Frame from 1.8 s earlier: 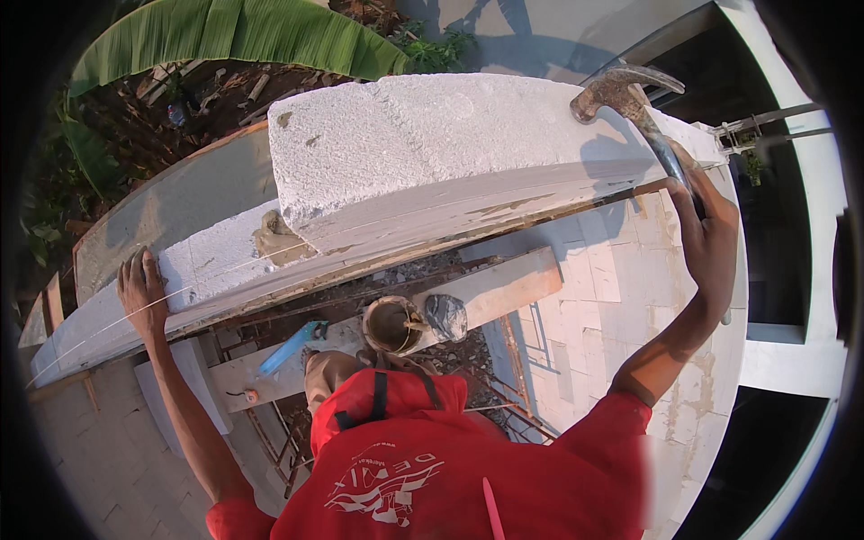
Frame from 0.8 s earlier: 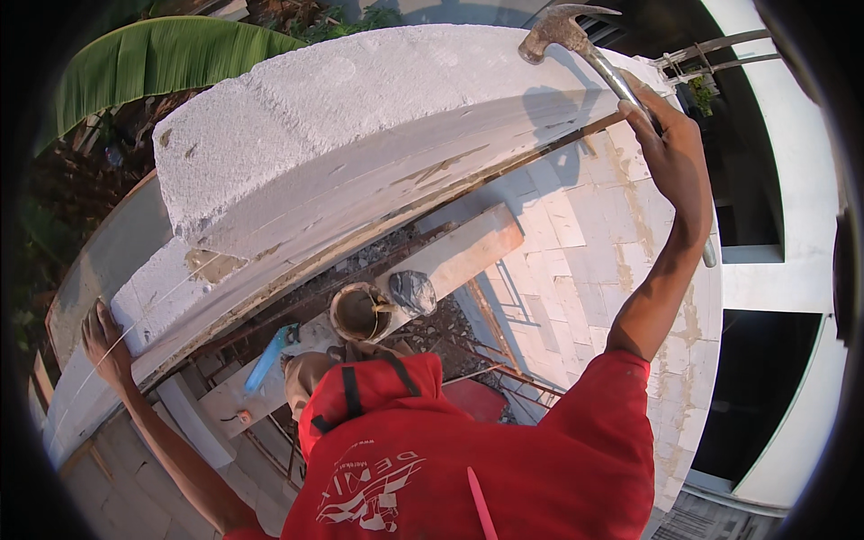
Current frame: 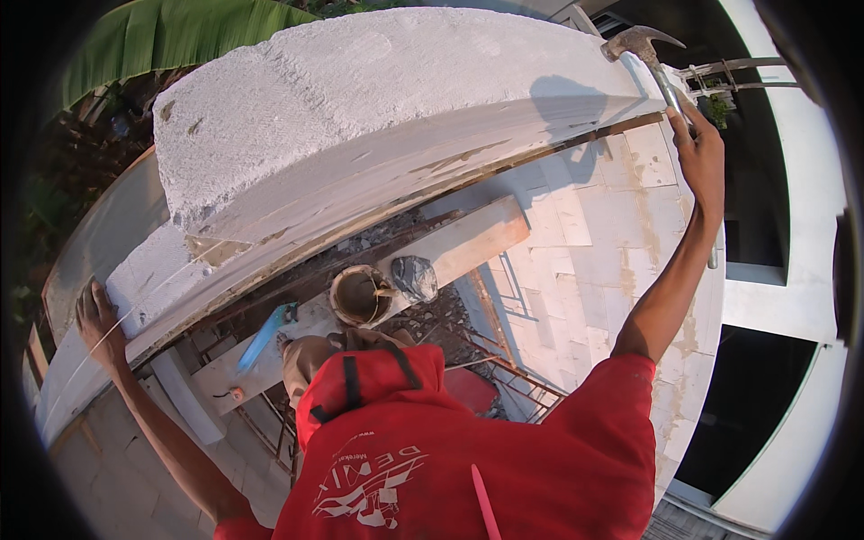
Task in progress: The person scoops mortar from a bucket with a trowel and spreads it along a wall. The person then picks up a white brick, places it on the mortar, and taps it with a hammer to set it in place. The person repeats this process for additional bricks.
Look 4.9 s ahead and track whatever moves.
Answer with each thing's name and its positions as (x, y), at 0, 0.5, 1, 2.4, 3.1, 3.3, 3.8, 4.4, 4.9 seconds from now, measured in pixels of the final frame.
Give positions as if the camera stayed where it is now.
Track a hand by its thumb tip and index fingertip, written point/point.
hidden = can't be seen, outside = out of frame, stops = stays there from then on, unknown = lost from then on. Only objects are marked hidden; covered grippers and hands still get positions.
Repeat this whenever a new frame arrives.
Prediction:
claw hammer: (661, 84) (545, 259) (329, 318) (231, 366) stops
mortar bucket with yellow handle: (359, 296) (359, 296) (359, 296) (359, 296) (359, 296) (359, 296) (359, 296) (372, 286) (380, 283)
wooden-handled trowel: (381, 293) (381, 293) (381, 293) (381, 293) (381, 293) (381, 293) (379, 291) (377, 313) (389, 334)
left hand: (97, 289)/(90, 281) (102, 283)/(92, 277) (153, 375)/(135, 375) (301, 449)/(309, 445) (215, 384)/(221, 382) (220, 382)/(223, 381) (310, 328)/(309, 330) (347, 296)/(349, 303) (341, 296)/(343, 304)
right hand: (673, 108)/(679, 91) (566, 282)/(556, 252) (349, 318)/(341, 301) (274, 350)/(268, 345) (321, 349)/(333, 350) (348, 359)/(360, 364) (392, 287)/(402, 292) (385, 347)/(390, 340) (388, 371)/(392, 375)

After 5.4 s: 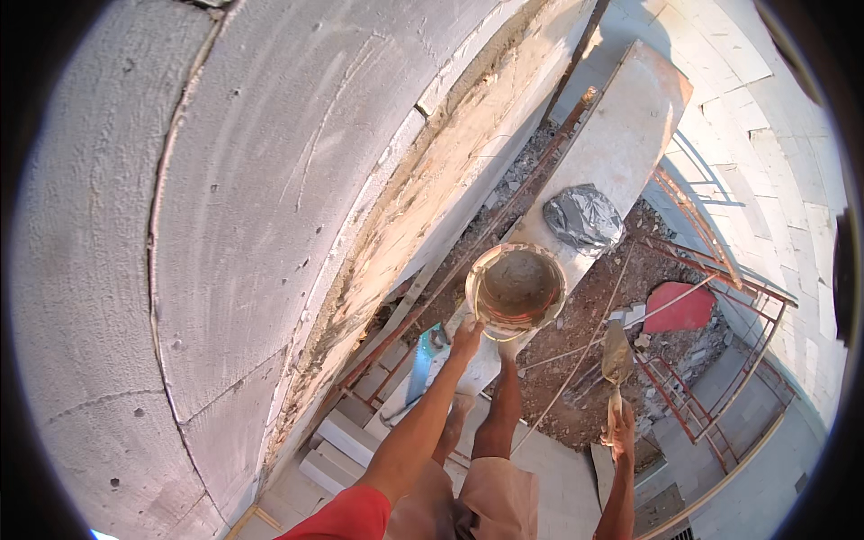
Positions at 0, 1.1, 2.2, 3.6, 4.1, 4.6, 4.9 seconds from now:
wooden-handled trowel: (616, 370) hidden (486, 28) (544, 395) hidden hidden (631, 110)
left hand: (483, 318)/(478, 316) (365, 447)/(372, 439) (364, 467)/(371, 462) (411, 425)/(415, 420) (411, 401)/(416, 396) (411, 418)/(416, 414) (424, 410)/(427, 403)
right hand: (616, 403)/(613, 400) (155, 513)/(154, 340) (486, 125)/(476, 114) (547, 439)/(538, 424) unknown

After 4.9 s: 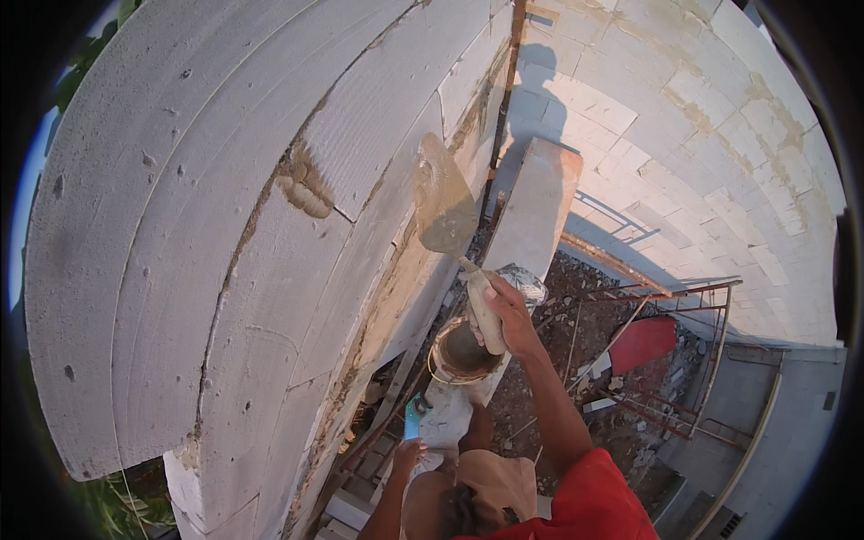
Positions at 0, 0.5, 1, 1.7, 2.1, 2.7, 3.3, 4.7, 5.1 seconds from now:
mortar bucket with yellow handle: (463, 351) (463, 351) (468, 346) (465, 344) (464, 344) (465, 344) (467, 340) (358, 519) (334, 536)
wooden-handled trowel: (455, 236) (509, 363) (538, 394) (528, 378) (463, 375) (461, 368) (501, 332) (377, 523) (261, 481)
left hand: (418, 440)/(420, 439) (450, 398)/(443, 400) (438, 373)/(442, 377) (434, 368)/(436, 372) (440, 372)/(438, 371) (445, 378)/(443, 377) (476, 376)/(470, 372) (396, 520)/(388, 514) (376, 538)/(368, 535)
right hand: (485, 285)/(468, 273) (521, 395)/(525, 380) (543, 414)/(548, 398) (535, 397)/(542, 403) (461, 382)/(464, 390) (459, 392)/(467, 395) (524, 341)/(520, 333) outside/(423, 517) (310, 522)/(307, 479)

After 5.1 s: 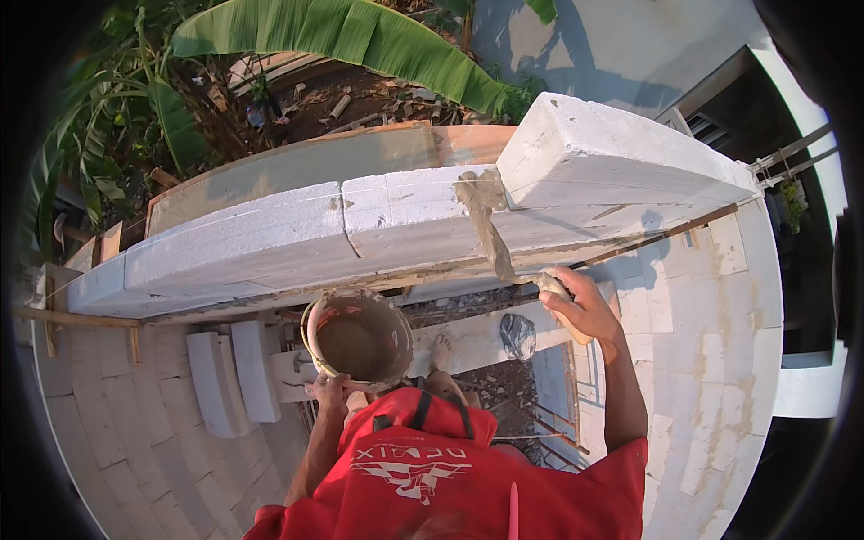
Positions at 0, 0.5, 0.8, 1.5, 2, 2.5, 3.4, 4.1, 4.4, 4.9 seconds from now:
mortar bucket with yellow handle: (358, 340) (329, 353) (324, 363) (317, 361) (317, 361) (317, 363) (268, 388) (274, 371) (285, 367) (286, 371)
wooden-handled trowel: (502, 259) (548, 242) (530, 266) (531, 238) (592, 199) (625, 248) (318, 352) (335, 363) (458, 293) (577, 185)
left hand: (345, 375)/(339, 368) (324, 391)/(315, 387) (323, 399)/(314, 394) (316, 399)/(306, 395) (314, 393)/(306, 390) (313, 397)/(305, 390) (258, 424)/(251, 407) (254, 418)/(239, 389) (258, 412)/(244, 380) (263, 413)/(253, 383)
right hand: (542, 298)/(542, 283) (583, 287)/(571, 287) (565, 310)/(556, 306) (561, 281)/(551, 281) (623, 271)/(615, 245) (653, 306)/(646, 288) (339, 348)/(329, 336) (393, 365)/(388, 339) (532, 350)/(545, 318) (623, 206)/(625, 238)

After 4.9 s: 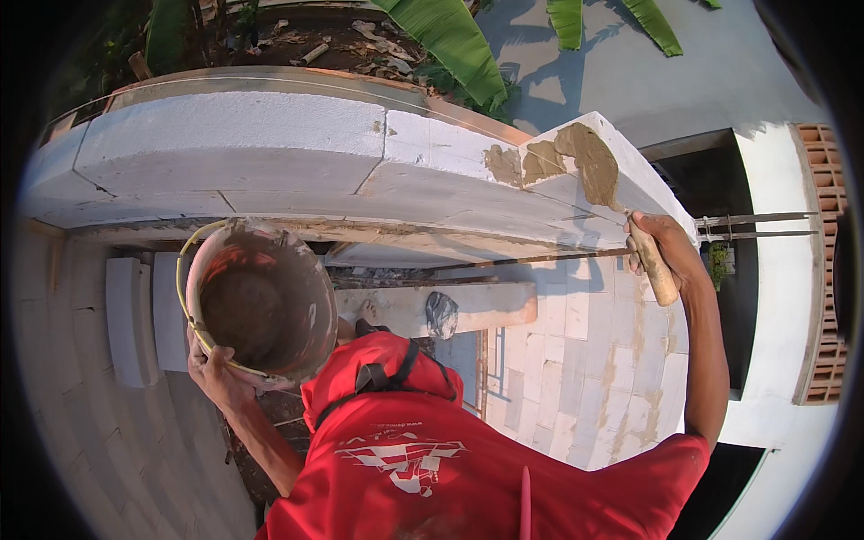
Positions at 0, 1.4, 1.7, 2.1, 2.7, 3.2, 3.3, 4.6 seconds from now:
wooden-handled trowel: (605, 186) (313, 306) (351, 264) (457, 151) (489, 178) (561, 210) (555, 201) (328, 294)
left hand: (226, 354)/(215, 315) (220, 350)/(201, 307) (218, 352)/(204, 314) (215, 352)/(200, 310) (204, 354)/(190, 315) (202, 355)/(189, 315) (201, 353)/(188, 314) (210, 357)/(199, 317)
right hand: (635, 211)/(629, 233) (377, 329)/(372, 309) (423, 305)/(417, 286) (490, 214)/(495, 188) (527, 222)/(532, 216) (577, 237)/(570, 248) (567, 231)/(560, 241) (389, 333)/(387, 303)

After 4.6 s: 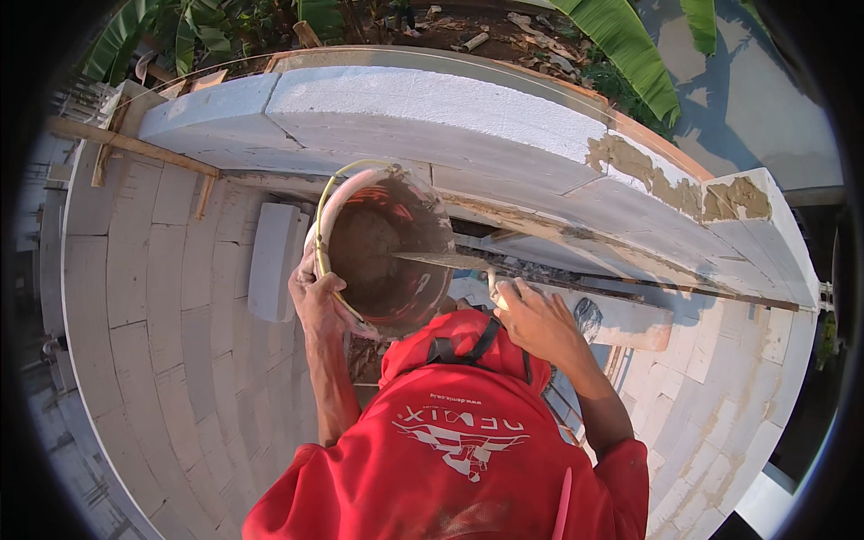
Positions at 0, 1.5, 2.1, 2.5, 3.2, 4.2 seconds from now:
mortar bucket with yellow handle: (382, 250) (368, 259) (372, 252) (381, 242) (376, 248) (363, 260)
wooden-handled trowel: (459, 263) (569, 132) (415, 258) (422, 281) (619, 169) (469, 106)
left hand: (336, 287)/(336, 253) (323, 299)/(319, 268) (334, 290)/(329, 264) (328, 286)/(322, 243) (325, 287)/(318, 268) (320, 297)/(312, 266)
right hand: (504, 313)/(511, 285) (572, 204)/(583, 183) (444, 300)/(448, 285) (491, 304)/(472, 314) (607, 237)/(624, 216) (480, 180)/(490, 148)

